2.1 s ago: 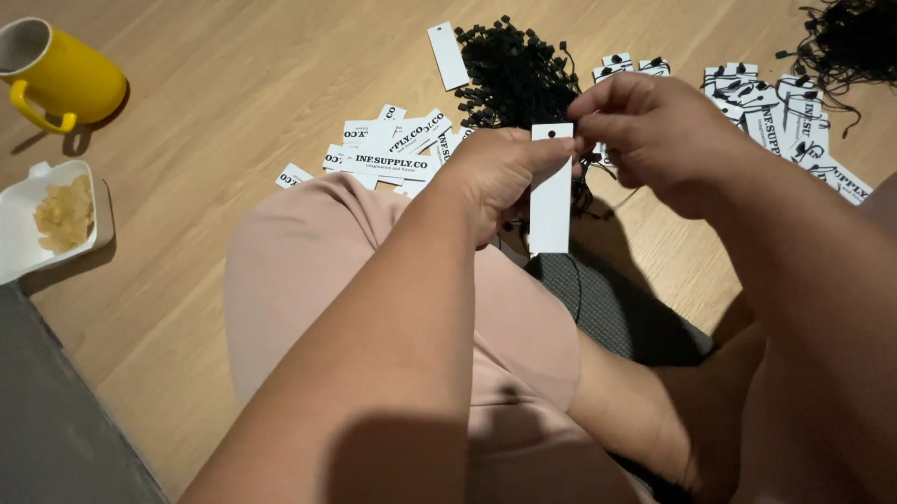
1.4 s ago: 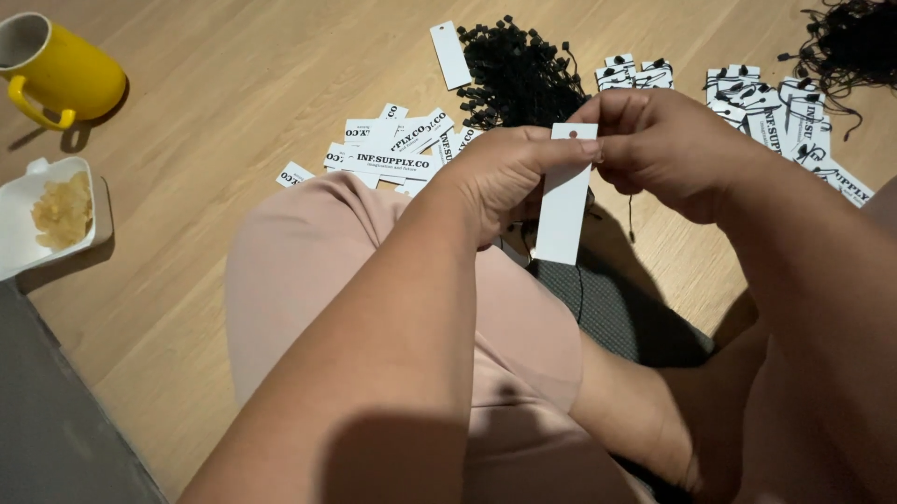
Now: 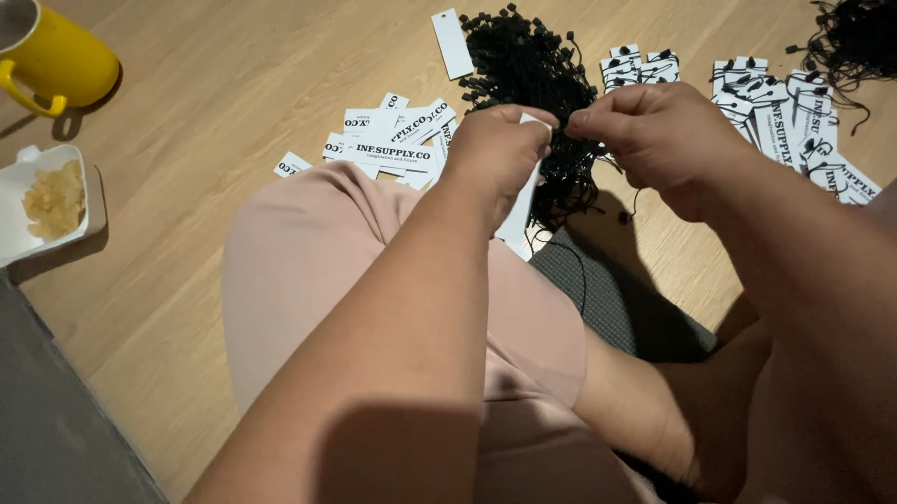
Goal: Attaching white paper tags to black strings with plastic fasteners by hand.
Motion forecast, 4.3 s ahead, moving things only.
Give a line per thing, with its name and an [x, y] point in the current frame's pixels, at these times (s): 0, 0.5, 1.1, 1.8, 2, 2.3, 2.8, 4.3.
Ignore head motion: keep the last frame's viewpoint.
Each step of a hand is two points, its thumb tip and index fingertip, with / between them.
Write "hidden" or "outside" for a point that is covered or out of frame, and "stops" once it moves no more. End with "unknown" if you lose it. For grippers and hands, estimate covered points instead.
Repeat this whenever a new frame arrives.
white paper tag: [524, 193] [537, 176] [536, 180] [525, 191] [530, 183] [533, 189] [538, 222] [562, 194]
black string with plastic fastener: [628, 193] [567, 151] [630, 214] [621, 220] [605, 214] [572, 159] [571, 185] [584, 144]
left hand: [536, 143]/[558, 127] [566, 125]/[558, 129] [550, 122]/[553, 141] [559, 128]/[547, 143] [548, 114]/[541, 132] [546, 113]/[533, 131] [574, 198]/[562, 168] [581, 143]/[564, 140]
right hand: [581, 121]/[579, 135] [579, 150]/[565, 160] [583, 146]/[572, 158] [550, 147]/[564, 150] [554, 137]/[564, 155] [561, 128]/[579, 141] [560, 159]/[571, 166] [593, 157]/[585, 161]

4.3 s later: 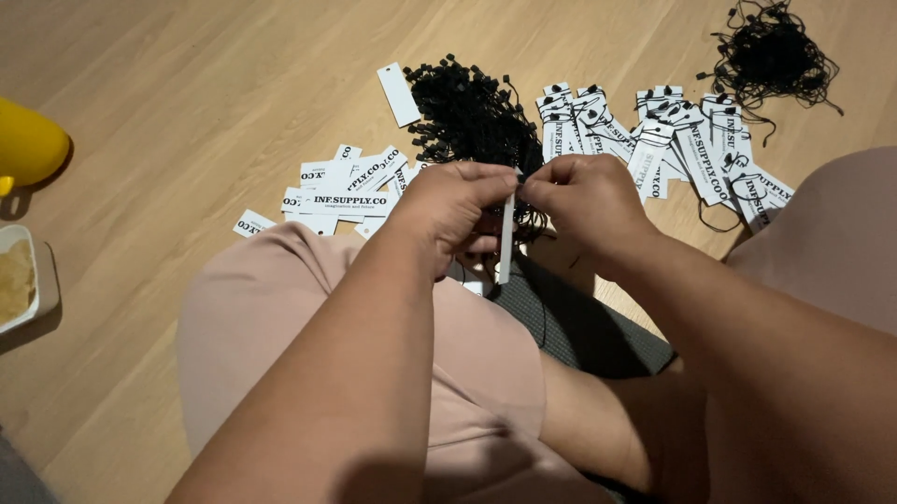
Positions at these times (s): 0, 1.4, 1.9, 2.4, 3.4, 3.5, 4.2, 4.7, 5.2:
white paper tag: [507, 228] [470, 217] [465, 237] [460, 226] [453, 210] [458, 210] [462, 225] [451, 208] [600, 178]
black string with plastic fastener: [521, 182] [502, 172] [504, 178] [506, 171] [487, 181] [493, 183] [504, 177] [499, 173] [623, 138]
left hand: [517, 182]/[504, 179] [496, 173]/[482, 165] [508, 184]/[492, 174] [509, 184]/[489, 176] [481, 184]/[479, 171] [481, 179]/[486, 169] [504, 186]/[497, 175] [492, 183]/[495, 183] [470, 226]/[464, 228]
right hand: [531, 193]/[525, 197] [513, 183]/[512, 193] [507, 182]/[509, 197] [510, 178]/[517, 195] [500, 191]/[504, 199] [506, 197]/[502, 206] [510, 199]/[508, 210] [511, 184]/[515, 191] [643, 151]/[643, 157]

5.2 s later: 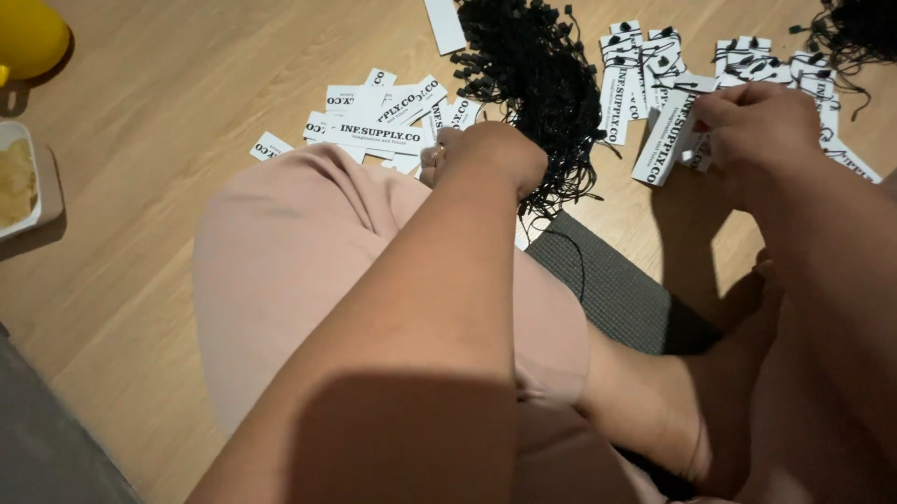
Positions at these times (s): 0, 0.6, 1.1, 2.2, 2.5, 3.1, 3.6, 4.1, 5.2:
white paper tag: [673, 130] [726, 132] [733, 100] stops
black string with plastic fastener: [691, 90] [743, 90] [743, 75] stops
black string with plastic fastener: hidden hidden hidden [609, 41] hidden hidden hidden [609, 183] [648, 44]
left hand: [508, 178]/[498, 181] [518, 187]/[508, 187] [489, 158]/[453, 133] [503, 164]/[510, 160] [505, 157]/[508, 157] [512, 157]/[525, 167] [536, 141]/[547, 133] [502, 49]/outside [484, 147]/[470, 140]
right hand: [707, 108]/[705, 115] [769, 102]/[786, 93] [539, 181]/[550, 163] [654, 5]/[633, 25] outside outside/[646, 11] [578, 66]/[571, 70] [561, 116]/[551, 114] [656, 17]/[648, 22]

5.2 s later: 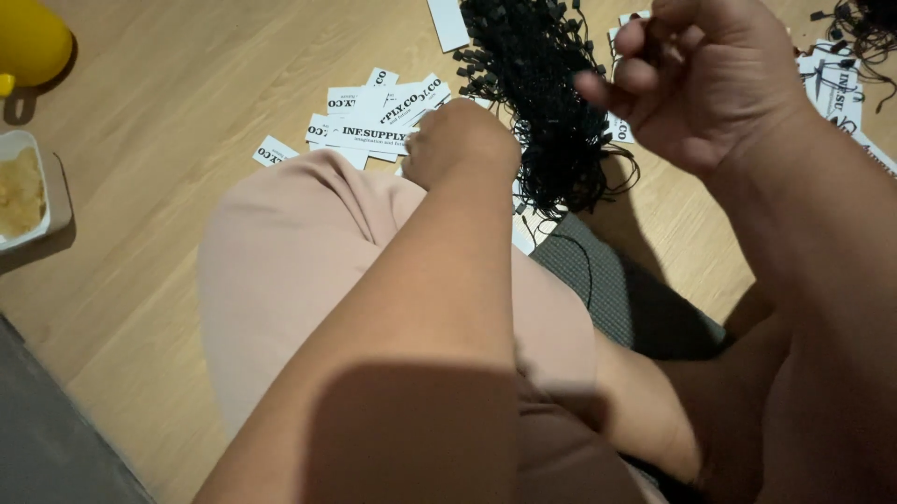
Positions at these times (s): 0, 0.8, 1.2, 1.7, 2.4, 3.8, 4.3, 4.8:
white paper tag: hidden hidden hidden [422, 166] [542, 184] [570, 204] [567, 226] [587, 188]
black string with plastic fastener: [659, 39] [618, 180] [616, 188] [607, 190] [593, 189] [609, 186] [606, 187] [616, 177]
left hand: [489, 146]/[474, 139] [462, 152]/[433, 135] [467, 165]/[447, 141] [515, 179]/[494, 170] [520, 127]/[503, 132] [560, 140]/[569, 152] [568, 139]/[581, 153] [569, 146]/[585, 128]
right hand: [667, 11]/[658, 16] [573, 131]/[567, 138] [566, 144]/[562, 154] [573, 152]/[561, 151] [584, 159]/[567, 150] [589, 135]/[591, 132] [598, 154]/[602, 154] [596, 136]/[606, 146]

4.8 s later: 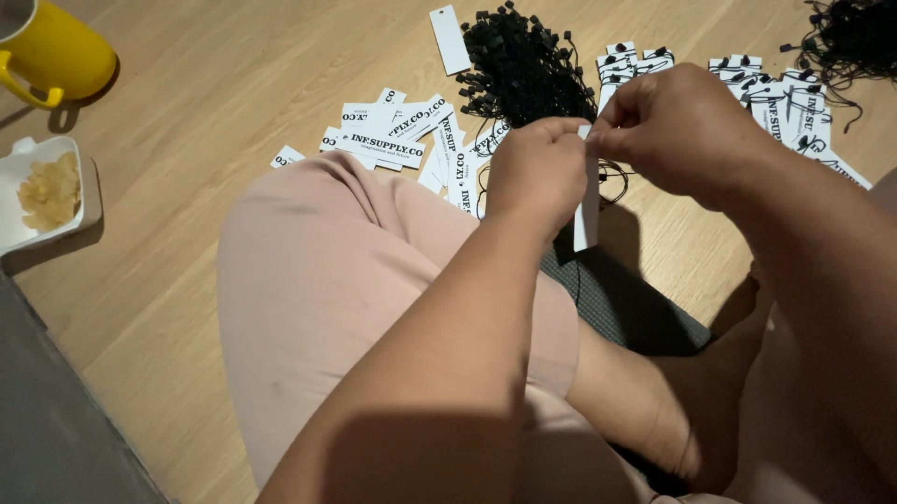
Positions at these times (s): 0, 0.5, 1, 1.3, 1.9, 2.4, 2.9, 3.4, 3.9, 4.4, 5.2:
white paper tag: [587, 189] [594, 190] [600, 204] [591, 203] [577, 181] [581, 177] [590, 155] [592, 162] [600, 174] [574, 160] [579, 161]
black string with plastic fastener: [614, 179] [628, 178] [634, 187] [626, 181] [594, 125] [603, 116] [601, 123] [639, 150] [605, 100] [612, 167] [603, 153]
left hand: [569, 148]/[585, 134] [578, 136]/[593, 131] [598, 153]/[602, 154] [579, 147]/[589, 154] [573, 117]/[583, 117] [585, 111]/[595, 101] [559, 91]/[568, 92] [566, 82]/[577, 105] [582, 107]/[584, 118] [582, 122]/[576, 118] [596, 132]/[558, 129]
right hand: [596, 141]/[605, 151] [605, 143]/[612, 134] [606, 156]/[617, 148] [602, 152]/[599, 134] [596, 132]/[595, 138] [597, 121]/[593, 135] [643, 183]/[643, 196] [687, 177]/[694, 184] [612, 82]/[577, 116] [594, 122]/[599, 138] [595, 126]/[598, 142]

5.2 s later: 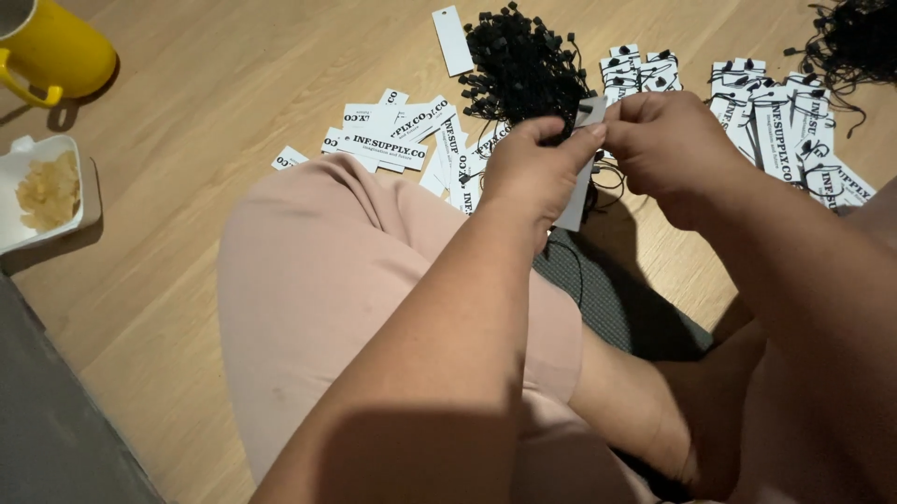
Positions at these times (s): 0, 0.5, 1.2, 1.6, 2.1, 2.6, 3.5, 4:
white paper tag: [582, 165] [575, 164] [564, 163] [576, 162] [564, 173] [555, 139] [587, 155] [725, 121]
black string with plastic fastener: [605, 157] [600, 138] [575, 125] [593, 132] [567, 128] [559, 134] [578, 123] [738, 97]
left hand: [600, 136]/[560, 133] [578, 118]/[579, 130] [566, 129]/[553, 122] [583, 133]/[586, 121] [587, 142]/[567, 136] [552, 141]/[554, 141] [550, 141]/[551, 149] [574, 166]/[557, 187]
right hand: [597, 130]/[600, 146] [597, 124]/[596, 139] [599, 123]/[590, 133] [596, 137]/[600, 152] [589, 147]/[591, 164] [563, 156]/[571, 165] [601, 138]/[598, 138] [700, 151]/[721, 154]

